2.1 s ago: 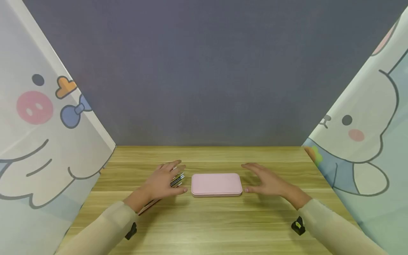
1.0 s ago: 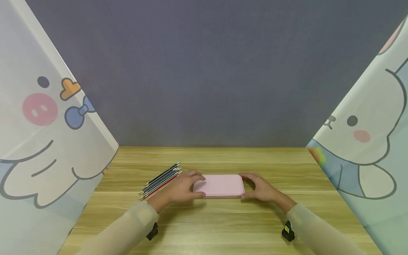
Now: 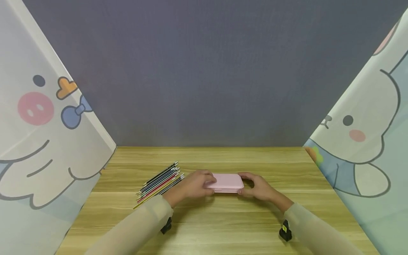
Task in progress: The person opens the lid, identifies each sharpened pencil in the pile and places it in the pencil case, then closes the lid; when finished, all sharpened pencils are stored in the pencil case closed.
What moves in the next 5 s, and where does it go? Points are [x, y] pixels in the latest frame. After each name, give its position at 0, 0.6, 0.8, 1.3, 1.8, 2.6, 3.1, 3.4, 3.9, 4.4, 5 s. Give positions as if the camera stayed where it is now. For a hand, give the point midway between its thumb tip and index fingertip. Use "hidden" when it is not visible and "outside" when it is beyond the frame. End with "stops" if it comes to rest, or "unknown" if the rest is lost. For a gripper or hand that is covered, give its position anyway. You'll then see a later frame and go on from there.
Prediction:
left hand: [215, 190] [217, 191] [216, 192] [220, 191] [221, 186] [216, 192] [215, 193] [221, 189] [210, 190] [194, 189] [196, 175]

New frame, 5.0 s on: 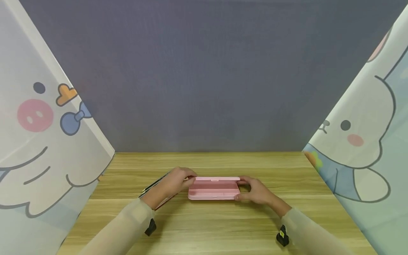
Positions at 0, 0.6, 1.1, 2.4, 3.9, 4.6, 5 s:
pink pencil case: [214, 188] [214, 184] [214, 183] [213, 183] [213, 183] [214, 180] [214, 180]
black sharpened pencil: [159, 179] [159, 179] [159, 179] [159, 179] [160, 179] [177, 175] [176, 173]
left hand: [195, 181] [192, 168] [188, 166] [168, 171] [152, 184] [175, 178] [172, 178]

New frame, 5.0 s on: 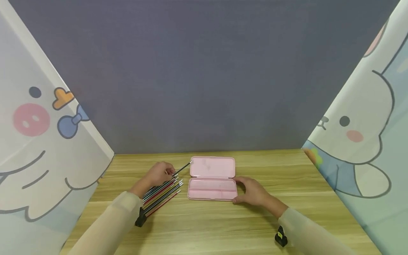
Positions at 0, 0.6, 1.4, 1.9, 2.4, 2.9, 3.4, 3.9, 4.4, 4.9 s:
black sharpened pencil: [175, 174] [198, 179] [213, 188] stops
left hand: [171, 179] [192, 183] [208, 192] [210, 193] [210, 192] [182, 180] [154, 186] [151, 188] stops

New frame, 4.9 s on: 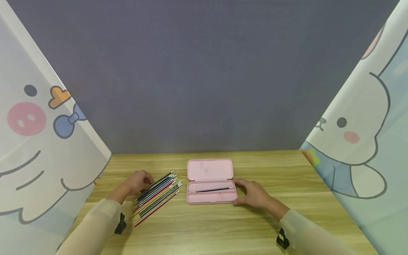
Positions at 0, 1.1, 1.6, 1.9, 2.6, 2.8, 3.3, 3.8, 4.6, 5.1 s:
black sharpened pencil: [156, 183] [182, 178] [209, 186] [211, 188] stops
left hand: [147, 190] [174, 184] [202, 189] [204, 191] [207, 192] [208, 192] [206, 191] [188, 181] [154, 187] [152, 189]

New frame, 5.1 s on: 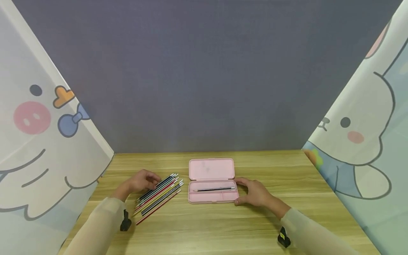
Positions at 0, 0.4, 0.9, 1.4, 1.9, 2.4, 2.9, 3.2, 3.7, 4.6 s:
dark sharpened pencil: [157, 185] [157, 185] [157, 185] [156, 184] [173, 176] [199, 182] [211, 187] stops
left hand: [155, 188] [154, 188] [152, 188] [152, 188] [172, 179] [198, 184] [210, 190] [212, 191] [213, 191] [185, 179]

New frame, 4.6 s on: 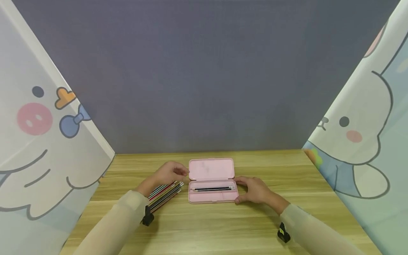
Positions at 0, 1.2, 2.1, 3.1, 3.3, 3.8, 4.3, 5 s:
blue-and-white striped pencil: hidden [160, 186] [160, 185] [195, 178] [204, 182] [213, 186] stops
left hand: [185, 179] [155, 190] [152, 191] [190, 181] [199, 185] [210, 189] stops

